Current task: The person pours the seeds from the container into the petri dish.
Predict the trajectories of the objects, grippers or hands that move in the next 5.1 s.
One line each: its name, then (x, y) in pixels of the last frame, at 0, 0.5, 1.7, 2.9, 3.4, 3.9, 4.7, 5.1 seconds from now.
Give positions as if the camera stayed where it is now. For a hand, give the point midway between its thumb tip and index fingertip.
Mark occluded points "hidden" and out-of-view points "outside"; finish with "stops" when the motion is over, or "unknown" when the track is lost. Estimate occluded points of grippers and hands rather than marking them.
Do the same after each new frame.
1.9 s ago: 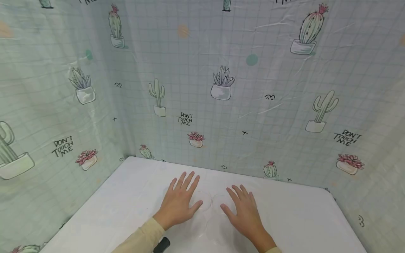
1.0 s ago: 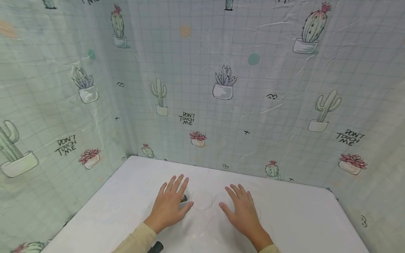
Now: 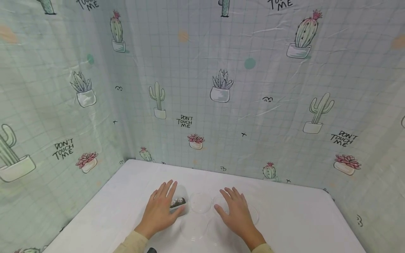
clear square plastic seed container: (177, 200) (177, 200) (177, 200) (176, 199) (176, 198) (180, 194) (182, 190) (184, 190)
left hand: (179, 195) (175, 196) (172, 199) (171, 200) (172, 197) (174, 194) (177, 192) (179, 191)

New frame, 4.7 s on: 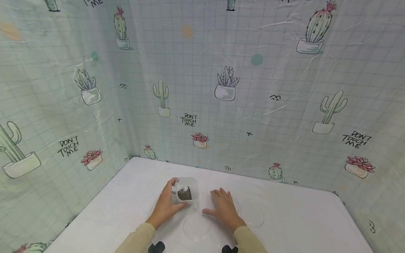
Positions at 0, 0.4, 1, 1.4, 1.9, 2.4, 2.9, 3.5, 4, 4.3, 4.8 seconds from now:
clear square plastic seed container: (185, 190) (187, 190) (189, 190) (191, 190) (193, 190) (196, 189) (199, 190) (200, 191) (202, 191) stops
left hand: (180, 191) (182, 191) (184, 189) (186, 190) (188, 189) (190, 187) (193, 188) (195, 189) (197, 189) stops

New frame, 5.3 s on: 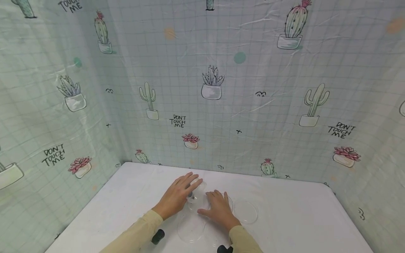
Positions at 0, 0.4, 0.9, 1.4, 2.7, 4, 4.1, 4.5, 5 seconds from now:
clear square plastic seed container: (196, 190) (197, 191) (197, 191) (194, 190) (183, 188) (173, 192) stops

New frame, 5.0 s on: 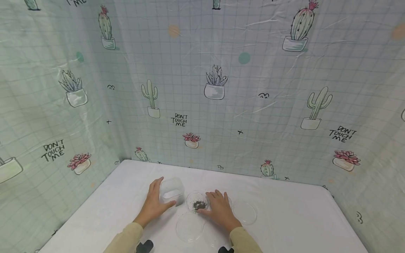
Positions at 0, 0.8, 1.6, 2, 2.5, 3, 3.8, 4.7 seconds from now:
clear round petri dish lid: (189, 228) (189, 228) (189, 228) (189, 228) (189, 228) (190, 227) (190, 226) (191, 216)
left hand: (167, 190) (172, 193) (180, 203) (186, 212) (188, 223) (190, 230) (190, 230) (192, 217)

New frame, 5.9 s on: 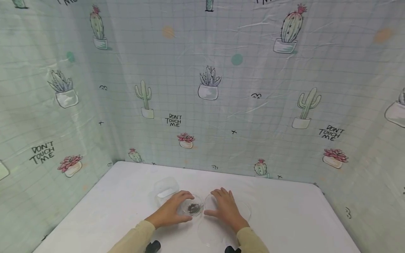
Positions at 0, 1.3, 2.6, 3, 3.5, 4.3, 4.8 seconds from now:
left hand: (192, 209) (195, 207) (187, 197) (179, 192) (172, 191) (162, 190) (163, 190)
right hand: (206, 204) (217, 205) stops

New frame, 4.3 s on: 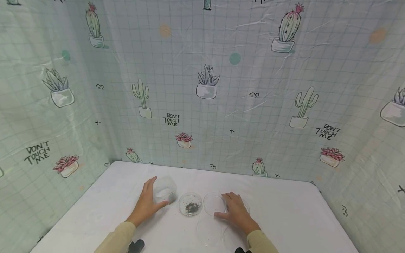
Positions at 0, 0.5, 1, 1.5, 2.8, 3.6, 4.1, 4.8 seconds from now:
clear square plastic seed container: (165, 191) (165, 190) (169, 188) (176, 186) (192, 187) (200, 189) (205, 192) (207, 194)
left hand: (160, 190) (161, 190) (163, 187) (171, 184) (189, 186) (196, 188) (202, 190) (207, 192)

